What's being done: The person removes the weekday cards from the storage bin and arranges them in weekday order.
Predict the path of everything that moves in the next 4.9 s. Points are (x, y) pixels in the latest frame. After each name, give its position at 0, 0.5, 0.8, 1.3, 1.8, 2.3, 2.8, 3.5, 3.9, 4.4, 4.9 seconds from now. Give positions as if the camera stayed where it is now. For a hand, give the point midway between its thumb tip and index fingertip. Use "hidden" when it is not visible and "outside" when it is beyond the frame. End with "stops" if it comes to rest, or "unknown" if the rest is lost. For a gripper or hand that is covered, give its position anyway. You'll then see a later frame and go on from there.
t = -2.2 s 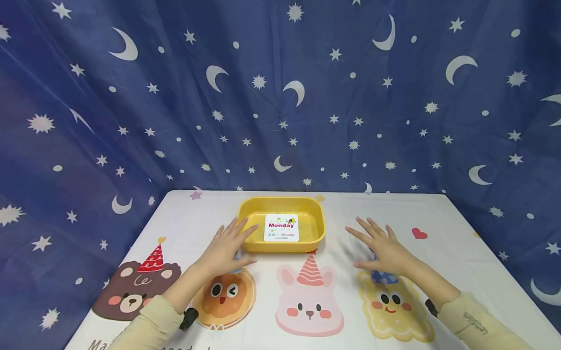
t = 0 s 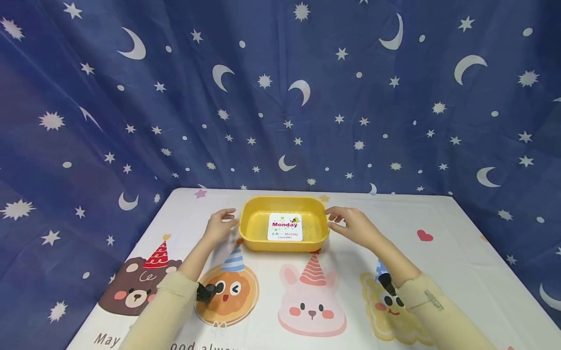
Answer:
right hand: (325, 221) (308, 213) (299, 209) (290, 210) (283, 212) (275, 205) (280, 212) (286, 223) (287, 222) (288, 219) (284, 214)

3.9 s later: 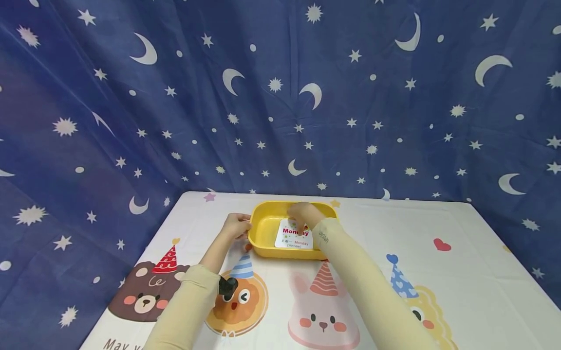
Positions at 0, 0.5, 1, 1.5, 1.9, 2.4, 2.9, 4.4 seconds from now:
white Monday card: (295, 234) (295, 231) (295, 230) (295, 229) (296, 227) (298, 220) (310, 219) (358, 220)
right hand: (296, 228) (298, 225) (294, 219) (297, 215) (300, 216) (303, 211) (314, 208) (371, 208)

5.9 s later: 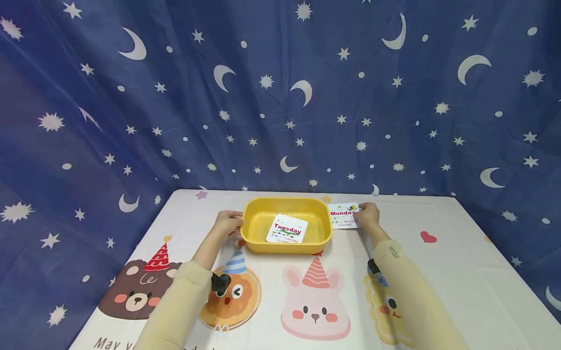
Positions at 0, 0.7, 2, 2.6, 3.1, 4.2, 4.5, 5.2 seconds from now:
right hand: (356, 211) (356, 212) (354, 203) (332, 194) (310, 191) (278, 212) (278, 215) (292, 219)

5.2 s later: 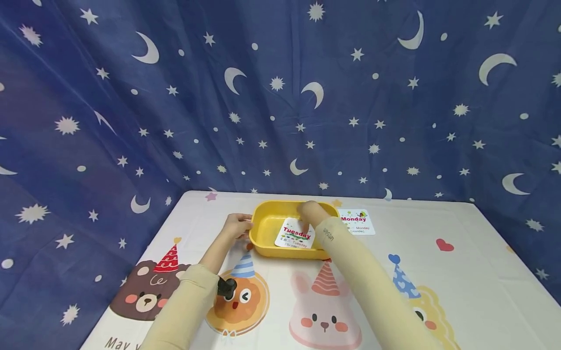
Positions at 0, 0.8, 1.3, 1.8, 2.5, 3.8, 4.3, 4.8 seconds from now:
white Tuesday card: (295, 233) (294, 233) (290, 230) (290, 227) (295, 220) (311, 226) (327, 228) (351, 232)
right hand: (302, 223) (299, 221) (296, 219) (295, 217) (298, 208) (320, 215) (337, 218) (359, 223)

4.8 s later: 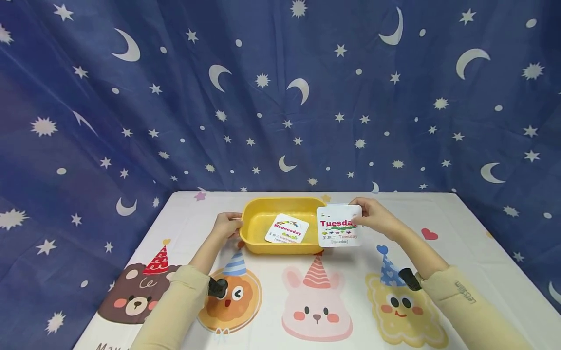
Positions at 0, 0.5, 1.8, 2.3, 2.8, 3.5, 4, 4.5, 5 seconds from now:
white Tuesday card: (339, 226) (369, 230) (388, 220) (386, 217) (383, 213) (381, 216) stops
right hand: (347, 217) (373, 219) (402, 215) (399, 212) (398, 210) (398, 216) (398, 219) (388, 213) (379, 219)

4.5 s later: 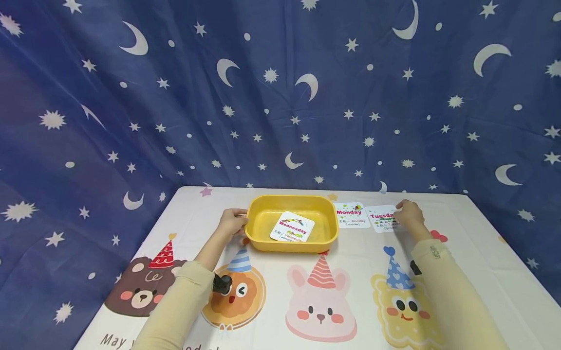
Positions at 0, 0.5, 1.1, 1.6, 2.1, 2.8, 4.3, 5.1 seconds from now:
right hand: (396, 214) (386, 220) (380, 222) (381, 221) (381, 222) (377, 214) (308, 194) (282, 207)

